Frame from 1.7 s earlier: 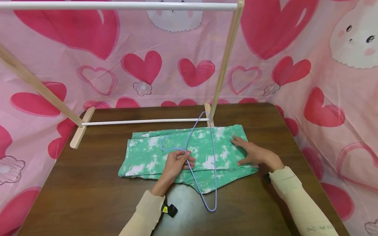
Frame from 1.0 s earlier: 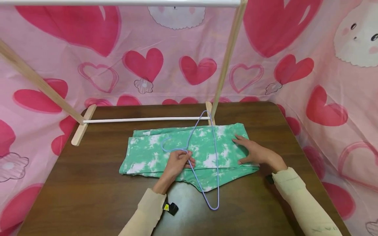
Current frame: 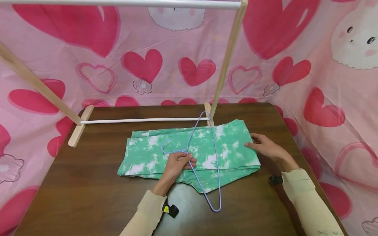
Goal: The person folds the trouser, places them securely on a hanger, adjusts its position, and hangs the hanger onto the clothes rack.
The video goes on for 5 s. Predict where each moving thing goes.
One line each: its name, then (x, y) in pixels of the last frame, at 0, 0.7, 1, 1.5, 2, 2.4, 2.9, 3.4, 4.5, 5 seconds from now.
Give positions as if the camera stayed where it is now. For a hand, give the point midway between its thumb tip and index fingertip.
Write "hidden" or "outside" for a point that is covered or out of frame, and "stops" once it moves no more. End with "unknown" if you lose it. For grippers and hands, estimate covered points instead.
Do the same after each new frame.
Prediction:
green and white tie-dye trousers: (190, 154) (180, 152) (177, 153) stops
light purple wire hanger: (201, 157) (201, 157) (201, 157) (201, 158) (200, 157) (199, 157) (200, 158) (201, 157) (210, 158) (221, 158)
left hand: (193, 157) (192, 157) (192, 157) (192, 157) (191, 157) (191, 157) (192, 157) (193, 154) (209, 150) (223, 155)
right hand: (246, 141) (220, 135) (210, 134) (201, 146) (202, 158) (200, 158) (200, 159) (200, 160) (213, 147) (218, 142)

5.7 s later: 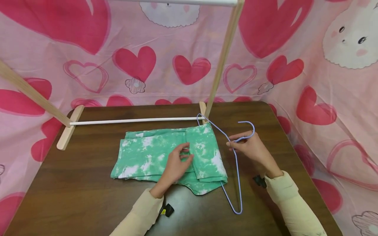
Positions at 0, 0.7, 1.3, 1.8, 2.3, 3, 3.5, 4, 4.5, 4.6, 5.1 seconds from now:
green and white tie-dye trousers: (171, 156) (173, 155) (173, 155) (173, 155) (172, 153) (176, 153) (174, 151) (172, 148) (174, 143) (173, 138) (172, 141)
light purple wire hanger: (226, 152) (225, 152) (225, 152) (224, 152) (223, 151) (222, 151) (220, 150) (213, 146) (211, 145) (213, 143) (214, 145)
left hand: (191, 150) (191, 150) (197, 152) (198, 151) (195, 139) (181, 132) (172, 129) (171, 124) (175, 114) (169, 113) (151, 121)
right hand: (229, 143) (231, 145) (229, 145) (228, 145) (228, 145) (228, 143) (226, 142) (218, 139) (216, 136) (218, 135) (219, 138)

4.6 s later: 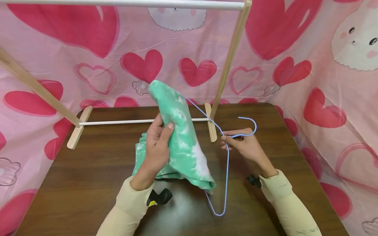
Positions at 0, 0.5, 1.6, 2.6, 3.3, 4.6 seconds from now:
green and white tie-dye trousers: (178, 141) (176, 143) (170, 152) (172, 153) (172, 153) (167, 150)
left hand: (174, 116) (156, 123) (137, 141) (155, 154) (156, 158) (226, 169)
right hand: (223, 137) (223, 140) (225, 140) (223, 140) (223, 142) (209, 136)

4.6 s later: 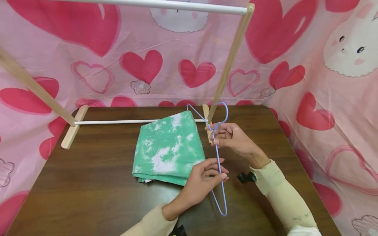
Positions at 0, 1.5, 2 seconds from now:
green and white tie-dye trousers: (168, 149) (178, 91) hidden
light purple wire hanger: (213, 149) (191, 84) hidden
left hand: (227, 169) (198, 91) unknown
right hand: (210, 136) (188, 44) unknown

